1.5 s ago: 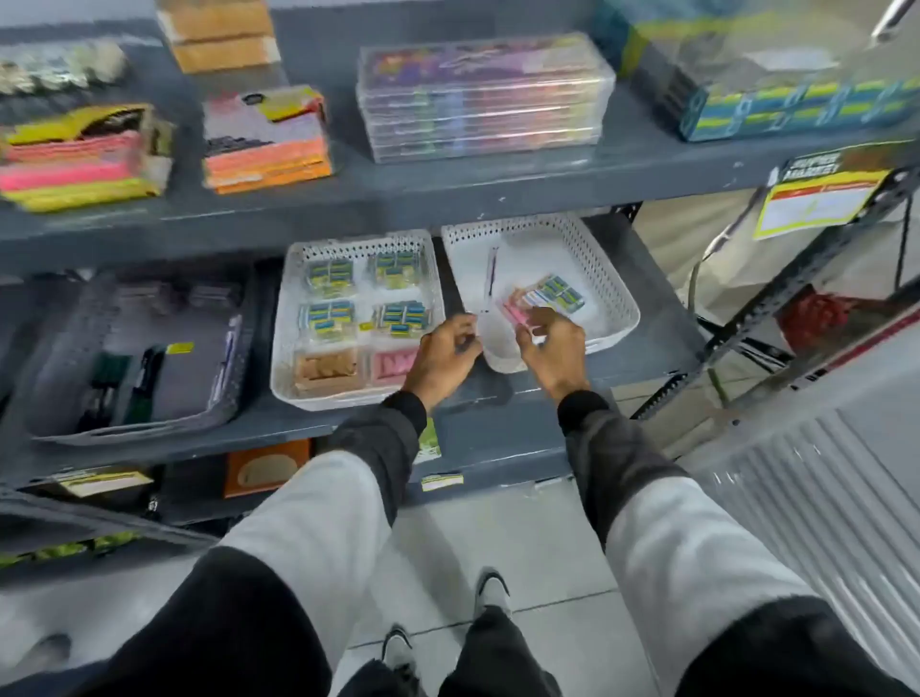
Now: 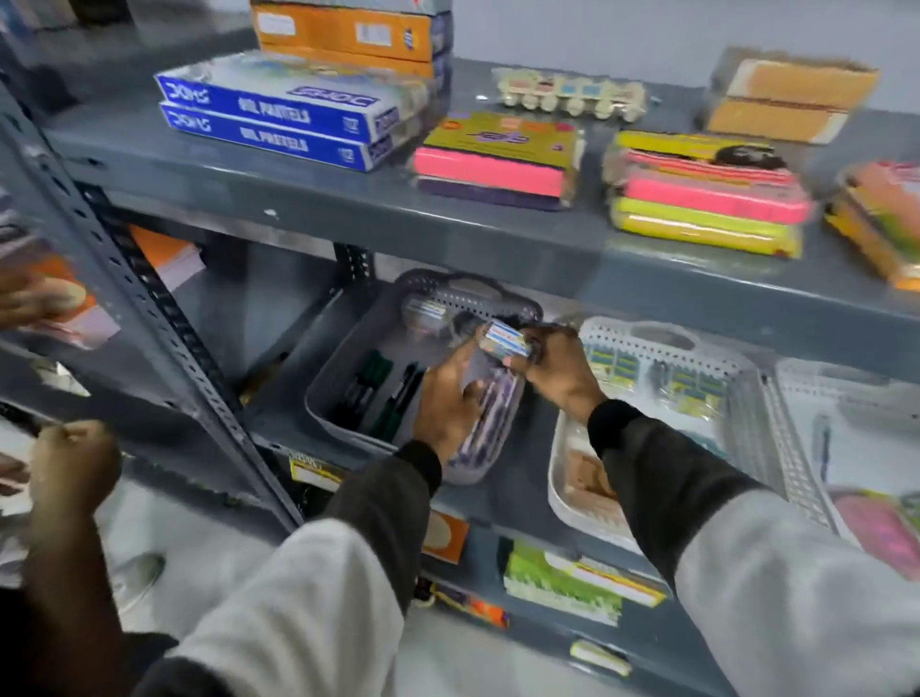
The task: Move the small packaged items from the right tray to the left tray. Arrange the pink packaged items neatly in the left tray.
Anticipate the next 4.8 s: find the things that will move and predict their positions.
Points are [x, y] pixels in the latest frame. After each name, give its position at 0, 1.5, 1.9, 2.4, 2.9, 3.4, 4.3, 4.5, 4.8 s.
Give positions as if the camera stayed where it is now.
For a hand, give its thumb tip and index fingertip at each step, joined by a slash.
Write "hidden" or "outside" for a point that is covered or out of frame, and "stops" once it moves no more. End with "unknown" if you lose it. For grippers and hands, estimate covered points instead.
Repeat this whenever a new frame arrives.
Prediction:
clear box of coloured paper clips: [506, 342] [481, 332] [487, 329] stops
pink packaged box: [877, 529] [877, 529] [877, 529] [877, 529] [873, 529] [776, 462] [715, 515] [760, 517] [760, 517]
left hand: [474, 383]/[479, 343] [460, 348]/[473, 337] [463, 329]/[464, 328] [796, 412]/[772, 381] [868, 521]/[912, 517] [774, 486]/[773, 437] [682, 552]/[696, 488] [808, 562]/[781, 436] outside
right hand: [507, 365]/[511, 346] [489, 348]/[484, 327] [486, 353]/[500, 305] [783, 414]/[825, 372] [879, 572]/[902, 556] [803, 515]/[802, 467] [723, 560]/[713, 498] [775, 533]/[774, 457] [918, 521]/outside

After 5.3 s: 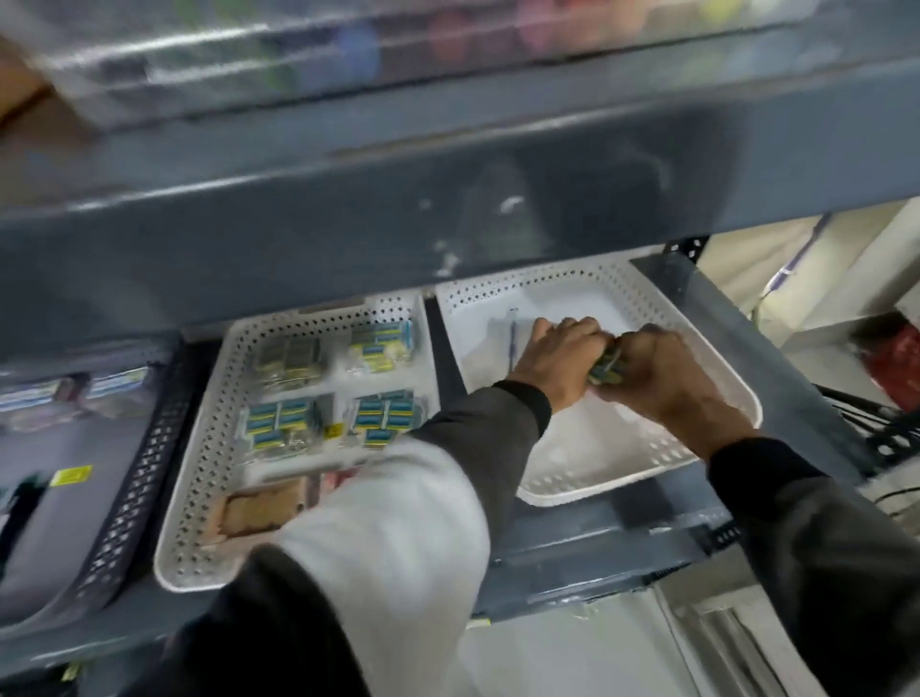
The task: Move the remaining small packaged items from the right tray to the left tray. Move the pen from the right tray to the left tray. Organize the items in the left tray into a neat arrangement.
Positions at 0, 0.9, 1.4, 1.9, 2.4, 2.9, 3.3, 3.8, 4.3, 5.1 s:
blue and yellow packet: [608, 364] [384, 394] [370, 413] stops
wrapped pen: [512, 339] [512, 339] [420, 349] [303, 363] [150, 380] [149, 503] [161, 497] hidden hidden hidden
bunch of green markers: [14, 520] [14, 520] [14, 520] [14, 520] [14, 520] [14, 520] [14, 520] [3, 513] outside outside
left hand: [592, 382]/[608, 350] [387, 429]/[379, 369] [505, 362]/[499, 358] [507, 313]/[506, 304] [54, 443]/[65, 457] [72, 546]/[66, 533] [99, 538]/[101, 524] outside outside [259, 443]/[243, 454]
right hand: [597, 392]/[613, 369] [371, 421]/[377, 370] [518, 374]/[519, 362] [508, 302]/[516, 295] [47, 416]/[72, 375] [91, 496]/[97, 494] [104, 491]/[103, 508] [25, 509]/[41, 504] outside [265, 426]/[238, 424]

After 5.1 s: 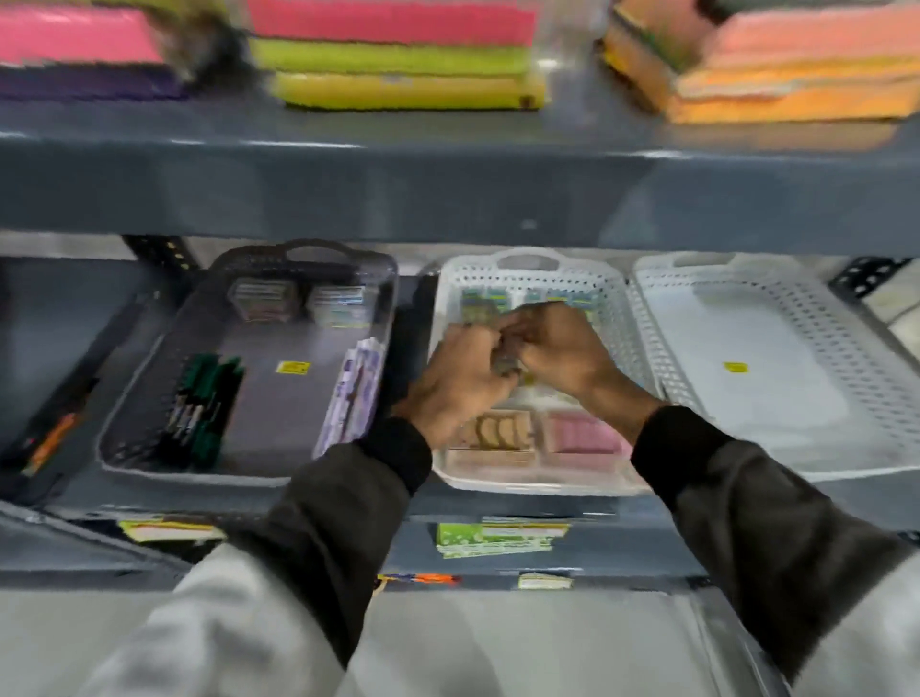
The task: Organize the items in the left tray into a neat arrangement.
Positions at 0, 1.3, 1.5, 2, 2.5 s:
left hand: [516, 372]/[500, 379] [556, 477]/[553, 412] [574, 436]/[558, 350] [574, 411]/[575, 353] [577, 408]/[559, 359]
right hand: [519, 359]/[495, 352] [612, 481]/[599, 428] [627, 427]/[616, 361] [593, 412]/[588, 366] [594, 408]/[586, 366]

